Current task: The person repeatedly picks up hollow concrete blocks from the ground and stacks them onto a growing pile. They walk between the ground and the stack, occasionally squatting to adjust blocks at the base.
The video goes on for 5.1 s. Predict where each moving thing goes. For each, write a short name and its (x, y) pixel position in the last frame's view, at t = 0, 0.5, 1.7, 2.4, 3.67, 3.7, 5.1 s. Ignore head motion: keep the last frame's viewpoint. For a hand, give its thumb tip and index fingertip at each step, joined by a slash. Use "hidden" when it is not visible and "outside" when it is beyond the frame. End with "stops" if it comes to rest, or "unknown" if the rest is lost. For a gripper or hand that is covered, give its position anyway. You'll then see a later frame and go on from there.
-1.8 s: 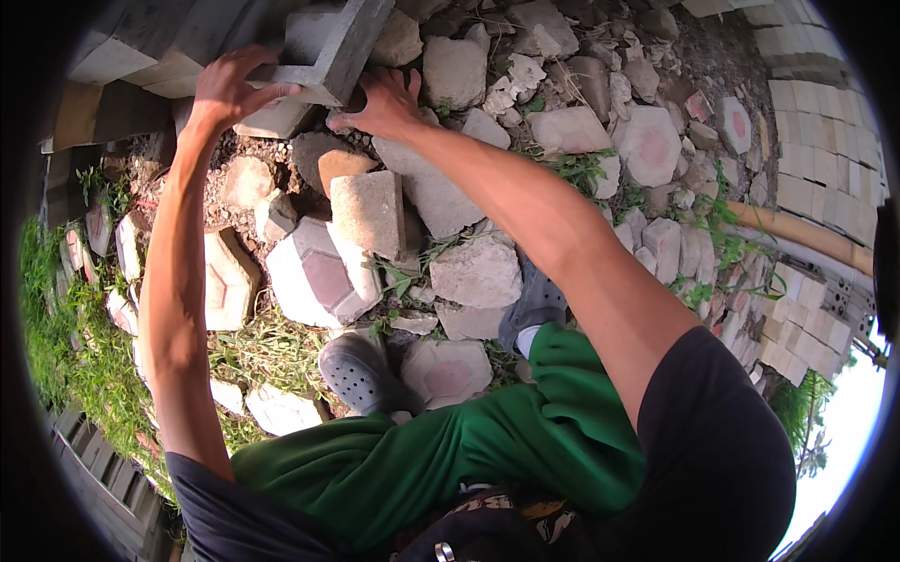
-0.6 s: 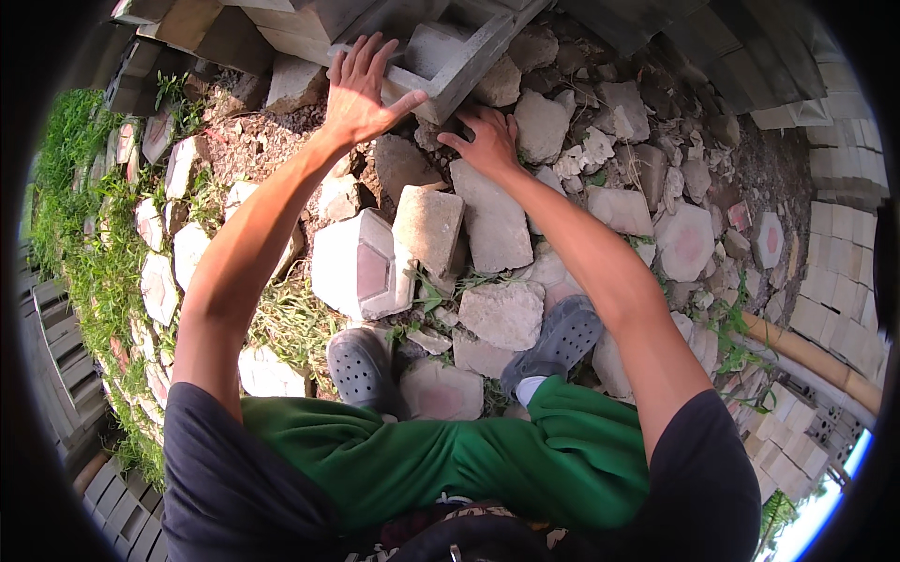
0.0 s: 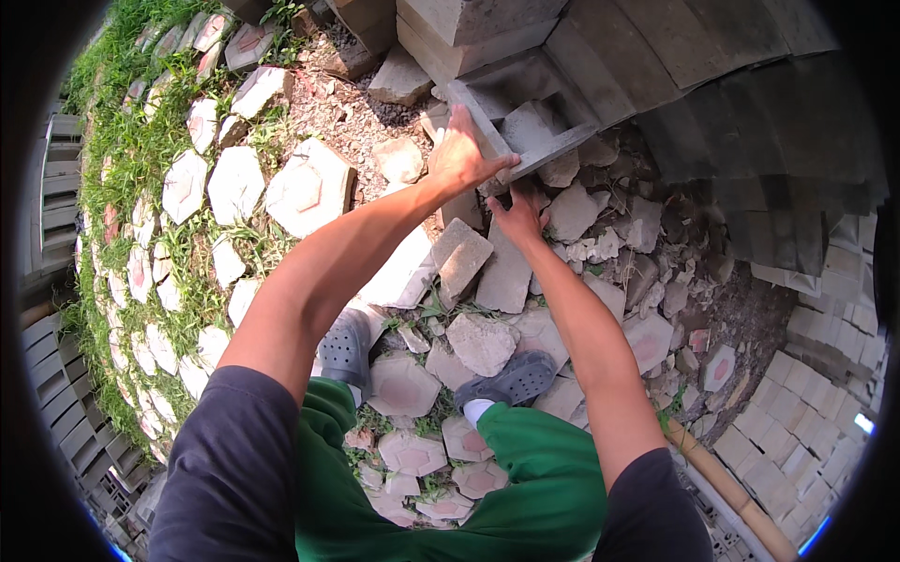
left hand: (518, 159)/(464, 101) (448, 226)/(443, 226) outside/(174, 560) unknown
right hand: (489, 201)/(515, 179) (513, 377)/(530, 342) (148, 548)/(154, 546) unknown

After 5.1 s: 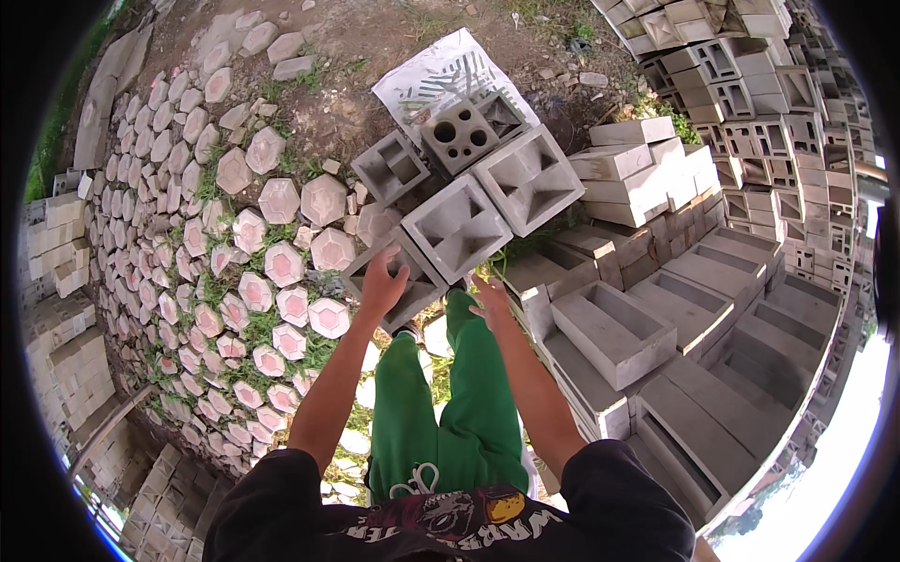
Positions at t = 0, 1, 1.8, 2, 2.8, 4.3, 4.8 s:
square gray hollow concrete block with stepped recess: (457, 229) (461, 229) (432, 458) (390, 479) (315, 529) (216, 531) (239, 548)
left hand: (404, 263)/(395, 248) (451, 186)/(443, 190) (349, 432)/(365, 407) (323, 469)/(338, 441) (327, 547)/(315, 525) (236, 545)/(231, 530) (263, 557)/(258, 546)
right hand: (473, 278)/(486, 278) (466, 275)/(485, 258) (467, 357)/(434, 363) (382, 396)/(367, 400) (255, 493)/(278, 493) (191, 511)/(206, 510) (224, 531)/(234, 526)

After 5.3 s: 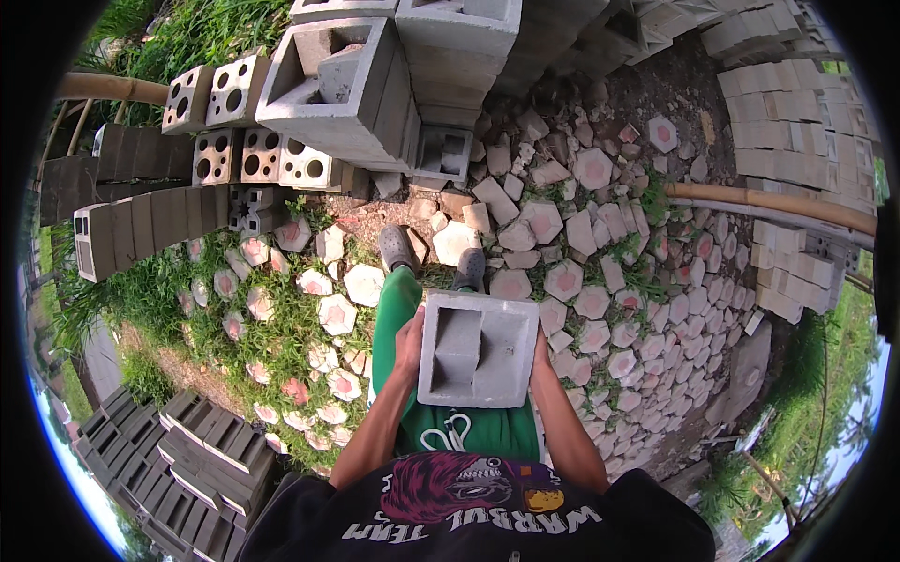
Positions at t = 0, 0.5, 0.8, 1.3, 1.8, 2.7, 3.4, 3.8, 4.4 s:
square gray hollow concrete block with stepped recess: (478, 350) (452, 227) (448, 194) (445, 179) (444, 151) (444, 150) (442, 161) stops
left hand: (420, 308)/(432, 320) (411, 209)/(413, 220) (423, 186)/(437, 188) (420, 180)/(435, 182) (410, 171)/(420, 164) (404, 169)/(418, 161) (427, 171)/(412, 170) (424, 173)/(412, 172) (410, 165)/(426, 159)
right hand: (537, 312)/(511, 312) (480, 227)/(482, 224) (472, 192)/(473, 189) (468, 176)/(469, 166) (467, 148)/(469, 140) (469, 133)/(471, 132) (452, 180)/(476, 159) stops

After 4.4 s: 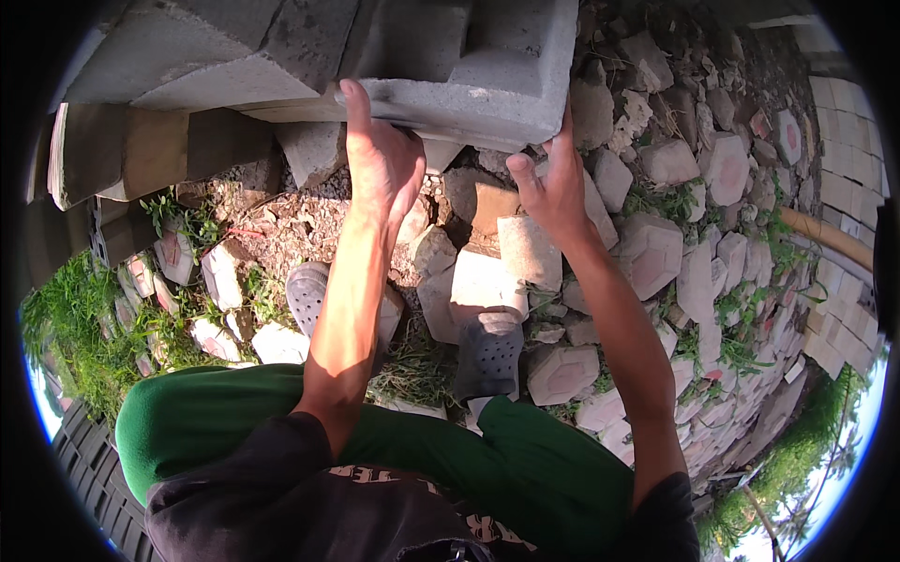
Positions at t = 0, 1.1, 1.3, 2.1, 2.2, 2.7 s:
square gray hollow concrete block with stepped recess: (461, 59) (614, 124) (614, 124) hidden hidden hidden
left hand: (334, 87)/(404, 80) outside outside outside outside outside
right hand: (509, 156)/(561, 87) outside/(435, 548) outside outside outside outside

